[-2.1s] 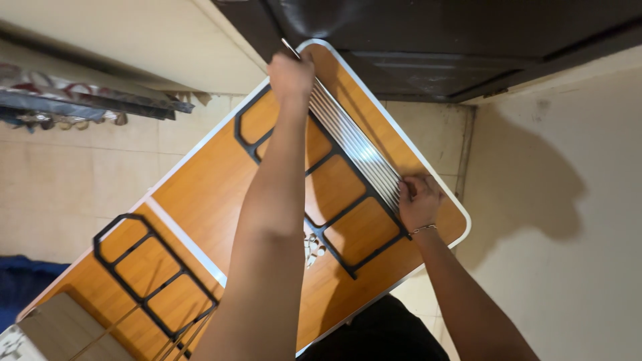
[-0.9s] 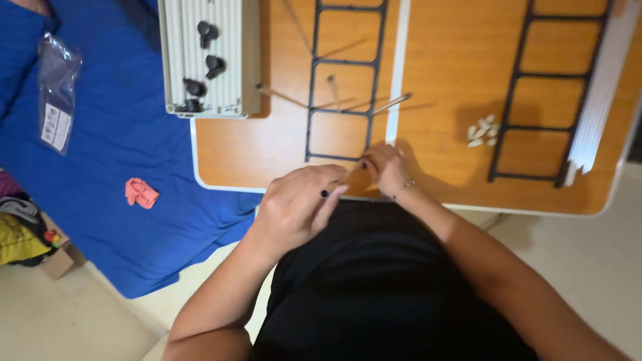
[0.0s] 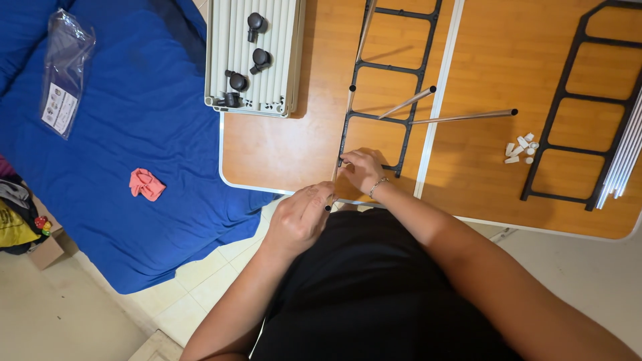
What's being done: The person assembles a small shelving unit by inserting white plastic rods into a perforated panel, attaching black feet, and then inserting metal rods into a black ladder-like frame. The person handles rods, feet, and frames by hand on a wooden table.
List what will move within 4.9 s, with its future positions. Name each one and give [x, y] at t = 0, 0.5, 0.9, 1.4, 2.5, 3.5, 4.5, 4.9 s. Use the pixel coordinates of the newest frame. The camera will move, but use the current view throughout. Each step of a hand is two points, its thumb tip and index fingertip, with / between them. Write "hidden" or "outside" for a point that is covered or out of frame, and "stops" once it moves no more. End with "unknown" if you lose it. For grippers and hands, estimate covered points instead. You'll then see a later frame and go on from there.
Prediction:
thin metal rod: hidden hidden hidden hidden hidden hidden [598, 102] [608, 115]
left hand: [322, 200]/[327, 183] [323, 197]/[328, 183] [326, 193]/[325, 184] [338, 193]/[337, 183] [339, 192]/[343, 177] [333, 193]/[322, 182] [571, 137]/[571, 130] [589, 139]/[587, 132]
right hand: [341, 167]/[341, 157] [343, 169]/[342, 156] [375, 176]/[379, 149] [375, 175]/[378, 148] [376, 175]/[378, 148] [401, 177]/[398, 155] [576, 175]/[577, 173] [578, 187]/[580, 186]

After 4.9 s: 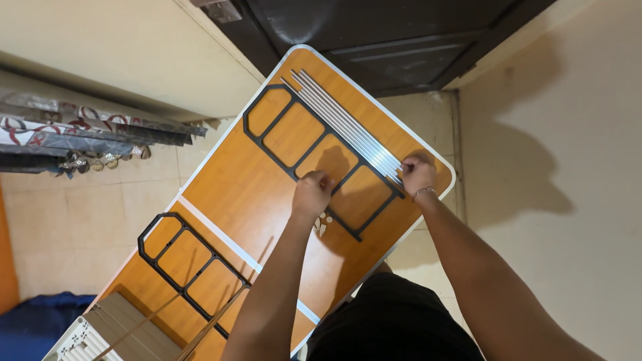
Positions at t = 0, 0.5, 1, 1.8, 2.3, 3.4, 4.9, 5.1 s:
thin metal rod: [353, 117] [351, 116] [356, 119] [245, 216] outside outside outside outside
left hand: [331, 181]/[327, 177] [336, 175]/[333, 172] [325, 134]/[314, 126] [213, 252]/[212, 249] outside outside outside outside
right hand: [404, 164]/[404, 163] [402, 163]/[403, 163] [413, 172]/[411, 170] [316, 217]/[316, 210] [275, 302]/[274, 298] [294, 289]/[282, 272] [300, 290]/[288, 266] [301, 290]/[289, 266]

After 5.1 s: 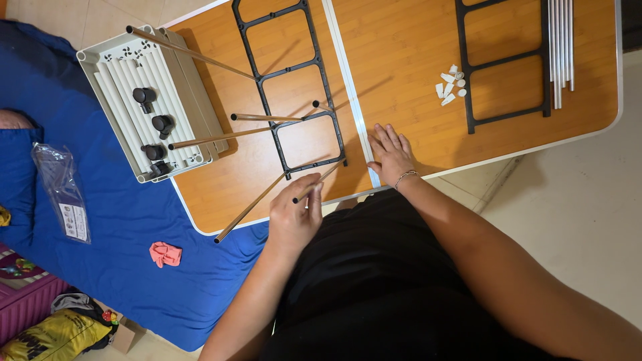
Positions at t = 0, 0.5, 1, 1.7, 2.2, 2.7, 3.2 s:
thin metal rod: [319, 180] [310, 176] [348, 191] [349, 185] [344, 194] [340, 196] [351, 196]
left hand: [318, 183]/[316, 183] [312, 177]/[307, 175] [346, 197]/[351, 182] [360, 192]/[348, 177] [345, 191]/[343, 188] [345, 192]/[340, 187] [357, 202]/[347, 184]
right hand: [369, 165]/[370, 136] [368, 165]/[370, 137] [370, 166]/[370, 138] [397, 151]/[390, 136] [491, 111]/[496, 100] [334, 116]/[313, 88] [333, 121]/[328, 115]

